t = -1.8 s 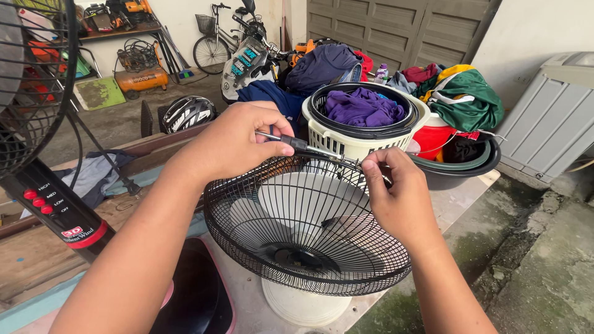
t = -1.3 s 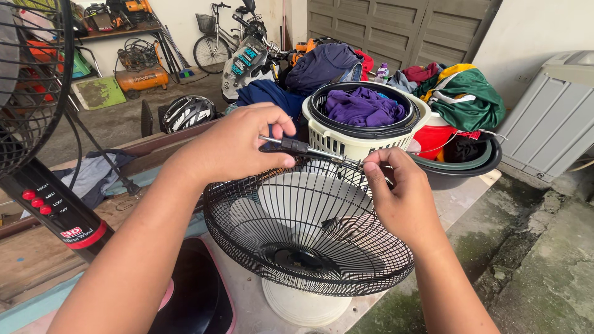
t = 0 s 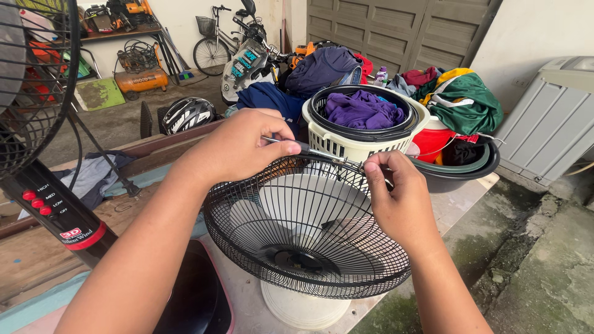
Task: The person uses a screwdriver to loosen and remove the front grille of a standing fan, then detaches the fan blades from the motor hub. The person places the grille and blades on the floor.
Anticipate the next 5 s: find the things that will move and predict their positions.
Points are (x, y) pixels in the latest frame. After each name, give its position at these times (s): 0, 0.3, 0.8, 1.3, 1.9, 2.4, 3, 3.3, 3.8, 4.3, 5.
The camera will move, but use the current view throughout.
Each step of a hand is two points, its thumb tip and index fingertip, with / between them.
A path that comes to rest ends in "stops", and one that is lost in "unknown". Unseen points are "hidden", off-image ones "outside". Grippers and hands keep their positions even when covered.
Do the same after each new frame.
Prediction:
small black-handled screwdriver: (304, 148) (301, 149) (295, 152) (292, 151) stops
thin black grille retaining ring: (305, 219) (305, 221) (298, 219) (287, 220) stops
left hand: (298, 153)/(291, 148) (292, 163)/(286, 146) (286, 167)/(283, 147) (283, 160)/(281, 144) (284, 149)/(283, 149) (283, 153)/(279, 145) (282, 155)/(276, 146) (279, 158)/(276, 141) (277, 157)/(274, 141) (277, 160)/(273, 139) (283, 163)/(278, 146)

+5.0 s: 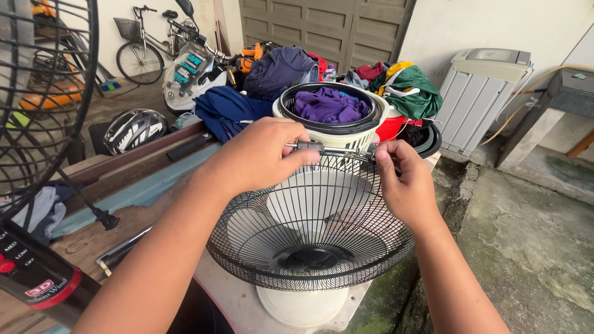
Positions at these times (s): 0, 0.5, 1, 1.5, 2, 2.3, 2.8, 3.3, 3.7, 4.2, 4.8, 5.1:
small black-handled screwdriver: (317, 148) (319, 146) (318, 146) (317, 144) (317, 145) (318, 144) (319, 144) (324, 147) (335, 123) (354, 134) (366, 147) (367, 139)
left hand: (317, 158)/(304, 144) (313, 151)/(300, 146) (311, 152)/(299, 148) (311, 143)/(303, 145) (314, 154)/(303, 143) (322, 146)/(308, 144) (319, 145)/(308, 142) (329, 154)/(320, 145) (332, 122)/(314, 131) (356, 158)/(347, 150) (360, 157)/(352, 150) (366, 156)/(358, 144)
right hand: (378, 153)/(377, 155) (377, 152)/(377, 155) (377, 152)/(377, 155) (376, 152)/(375, 154) (365, 157)/(368, 154) (363, 157)/(368, 151) (362, 157)/(367, 153) (360, 153)/(364, 152) (360, 153)/(363, 152) (361, 152)/(362, 153) (372, 160)/(371, 152) (373, 156)/(367, 154)

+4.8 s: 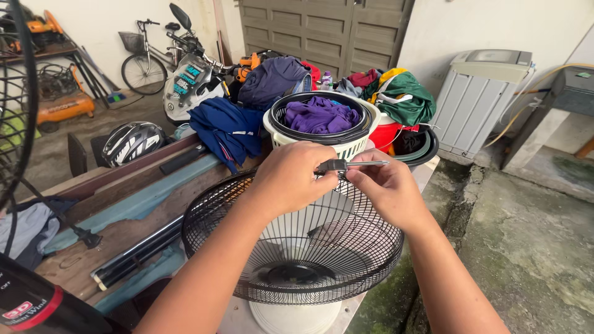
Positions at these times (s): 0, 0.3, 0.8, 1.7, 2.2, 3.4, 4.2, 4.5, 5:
small black-handled screwdriver: (341, 164) (341, 157) (342, 162) (321, 140) (312, 125) (218, 241) outside outside outside
left hand: (334, 175)/(327, 167) (339, 175)/(332, 162) (338, 184)/(338, 170) (319, 151)/(312, 155) (306, 139)/(299, 146) (221, 256)/(216, 257) outside outside outside
right hand: (352, 176)/(350, 168) (351, 172)/(347, 169) (341, 177)/(344, 162) (333, 175)/(336, 172) (332, 172)/(335, 169) (331, 222)/(345, 187) outside outside outside

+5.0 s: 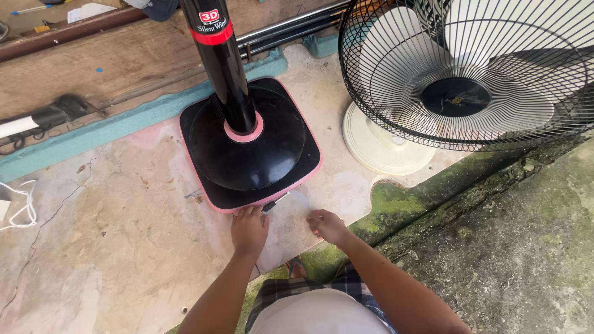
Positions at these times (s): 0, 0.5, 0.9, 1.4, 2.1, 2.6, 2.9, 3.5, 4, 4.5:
black wire front fan grille: (469, 65) (469, 65) (469, 65) (493, 66) (507, 63) (502, 72) (490, 89) (466, 94) (432, 124) (387, 170)
thin black grille retaining ring: (478, 46) (478, 46) (478, 46) (496, 59) (514, 53) (516, 60) (498, 78) (471, 84) (435, 116) (389, 162)
left hand: (267, 217)/(261, 206) (310, 191)/(304, 181) (374, 81)/(350, 61) (389, 30)/(355, 11) (393, 29)/(360, 7) (368, 40)/(338, 23) (353, 64)/(327, 58) (342, 65)/(323, 61) (316, 88)/(305, 91) (283, 142)/(273, 145)
right hand: (308, 219)/(310, 217) (360, 192)/(359, 184) (565, 170)/(570, 162) (579, 139)/outside (564, 134)/outside (560, 146)/outside (567, 151)/outside (566, 155)/outside (548, 177)/outside (504, 196)/(517, 179)

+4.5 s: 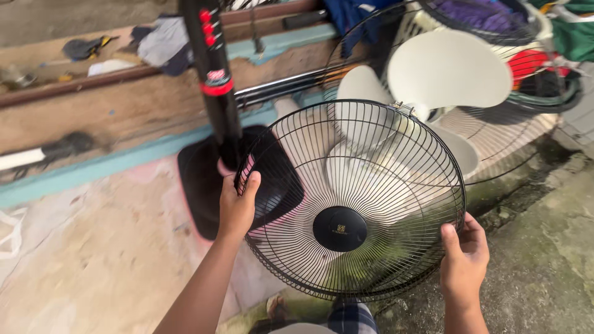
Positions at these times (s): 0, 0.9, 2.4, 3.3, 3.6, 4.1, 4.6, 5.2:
black wire front fan grille: (348, 204) (230, 315) (80, 323) (87, 310) (85, 311) (49, 319) stops
thin black grille retaining ring: (350, 198) (228, 308) (87, 325) (96, 314) (98, 316) (29, 333) outside outside
left hand: (256, 176)/(249, 179) outside (17, 322)/(23, 327) (26, 318)/(20, 327) (8, 325)/(19, 314) outside outside outside
right hand: (447, 227)/(458, 213) (349, 264)/(340, 259) (183, 281)/(197, 282) (178, 267)/(212, 257) (194, 262)/(208, 251) (129, 266)/(134, 256) (86, 277)/(95, 265) (212, 295)/(232, 297)

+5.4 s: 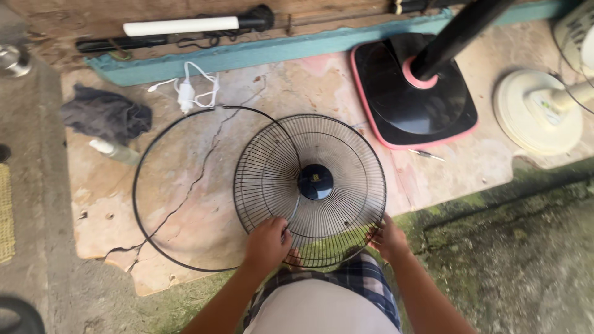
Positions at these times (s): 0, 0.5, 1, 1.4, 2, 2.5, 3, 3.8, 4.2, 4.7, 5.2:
black wire front fan grille: (312, 188) (348, 198) (429, 208) (399, 187) (305, 167) (283, 167) (282, 166) (326, 127) (326, 127) hidden hidden
thin black grille retaining ring: (218, 188) (225, 187) (233, 185) (250, 179) (252, 173) (252, 173) (252, 173) (252, 173) hidden hidden hidden
left hand: (287, 231)/(284, 225) (296, 224)/(292, 217) (310, 214)/(306, 207) (302, 186)/(313, 190) (238, 179)/(229, 183) (225, 181)/(213, 188) (227, 178)/(208, 179) (450, 165)/(446, 142) outside outside outside
right hand: (385, 213)/(374, 222) (435, 220)/(428, 232) (513, 263)/(503, 274) (475, 229)/(468, 242) (386, 157)/(381, 162) (340, 163)/(347, 161) (339, 173)/(357, 163) (513, 198)/(511, 195) outside outside outside

